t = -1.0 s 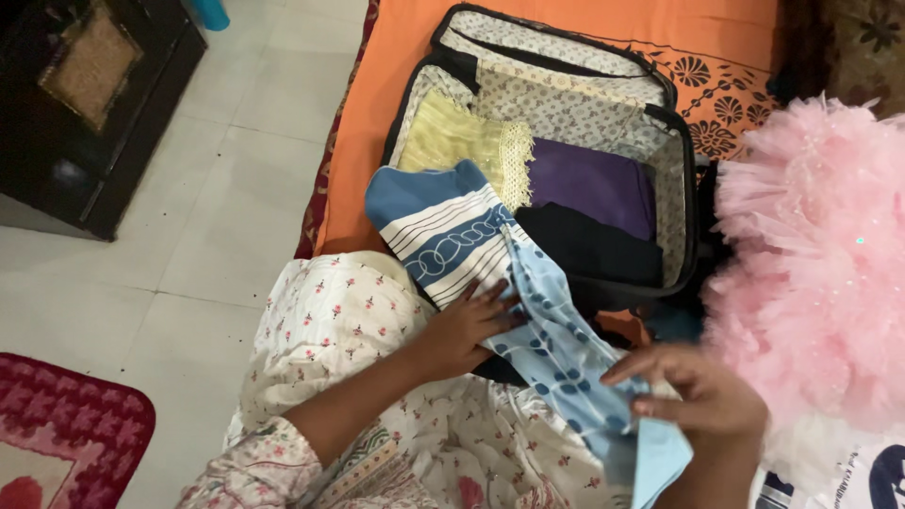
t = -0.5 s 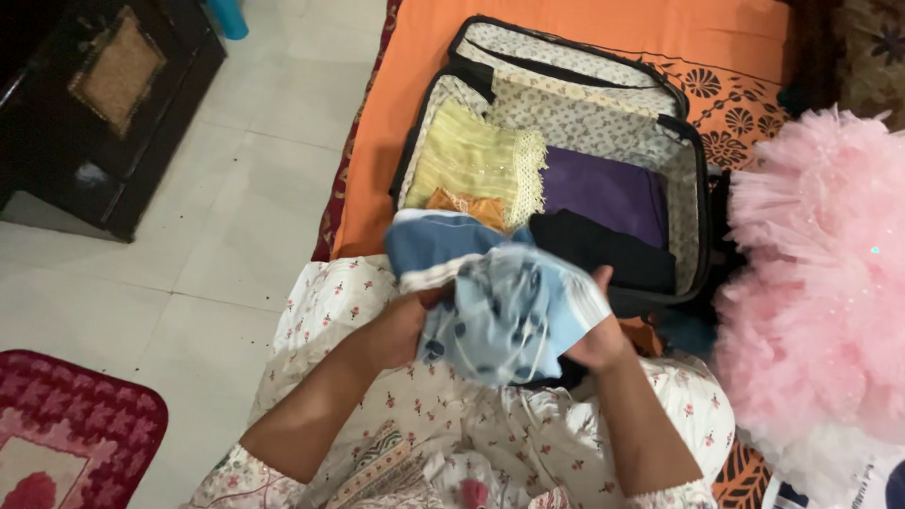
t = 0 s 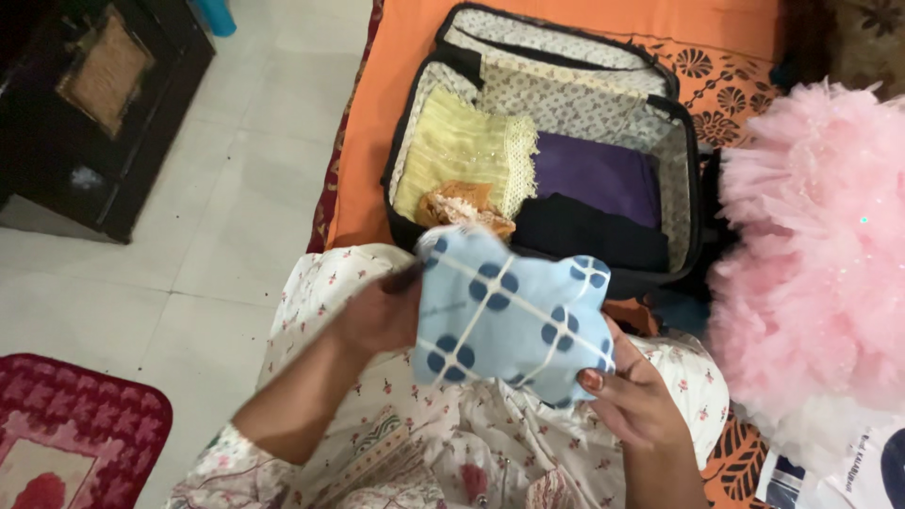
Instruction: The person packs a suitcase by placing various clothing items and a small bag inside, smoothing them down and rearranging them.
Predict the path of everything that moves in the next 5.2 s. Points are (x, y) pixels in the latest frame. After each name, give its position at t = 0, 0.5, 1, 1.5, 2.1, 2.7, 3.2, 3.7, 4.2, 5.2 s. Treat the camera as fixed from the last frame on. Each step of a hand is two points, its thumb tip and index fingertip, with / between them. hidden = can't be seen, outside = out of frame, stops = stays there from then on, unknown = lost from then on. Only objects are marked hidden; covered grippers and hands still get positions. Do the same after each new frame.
blue and white patterned cloth: (512, 314) (541, 331) (538, 334) (541, 295) (539, 319) (551, 324) (538, 311) (547, 257) (557, 197) (494, 201)
left hand: (424, 269)/(457, 274) (511, 313)/(537, 308) (537, 241)/(564, 243) (504, 200)/(536, 206) (544, 276)/(562, 288) (570, 272)/(583, 291) (495, 195)/(513, 227) (518, 127)/(521, 128) (519, 103)/(511, 65) (436, 158)/(442, 151)
right hand: (591, 380)/(576, 321) (636, 350)/(680, 287) (694, 292)/(748, 227) (646, 286)/(668, 279) (644, 310)/(659, 313) (662, 301)/(675, 299) (637, 313)/(646, 266) (672, 220)/(686, 180) (677, 120)/(701, 109) (560, 206)/(558, 204)

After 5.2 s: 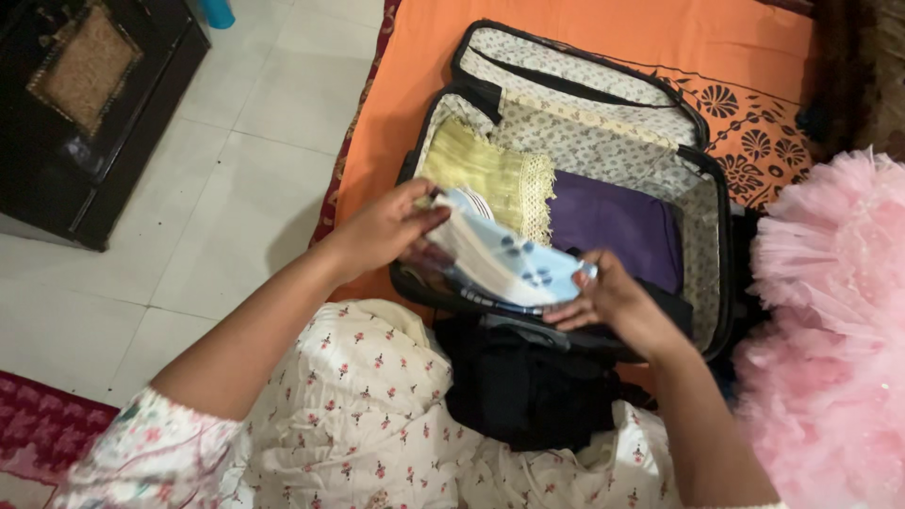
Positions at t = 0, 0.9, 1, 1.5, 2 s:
blue and white patterned cloth: (506, 260) (510, 224) (508, 226) (492, 203) (520, 183)
left hand: (445, 213)/(451, 201) (460, 209)/(460, 206) (457, 202)/(454, 207) (463, 209)/(452, 188) (482, 267)/(473, 271)
right hand: (579, 271)/(575, 265) (578, 273)/(579, 268) (574, 257)/(575, 254) (480, 237)/(485, 191) (535, 166)/(537, 162)

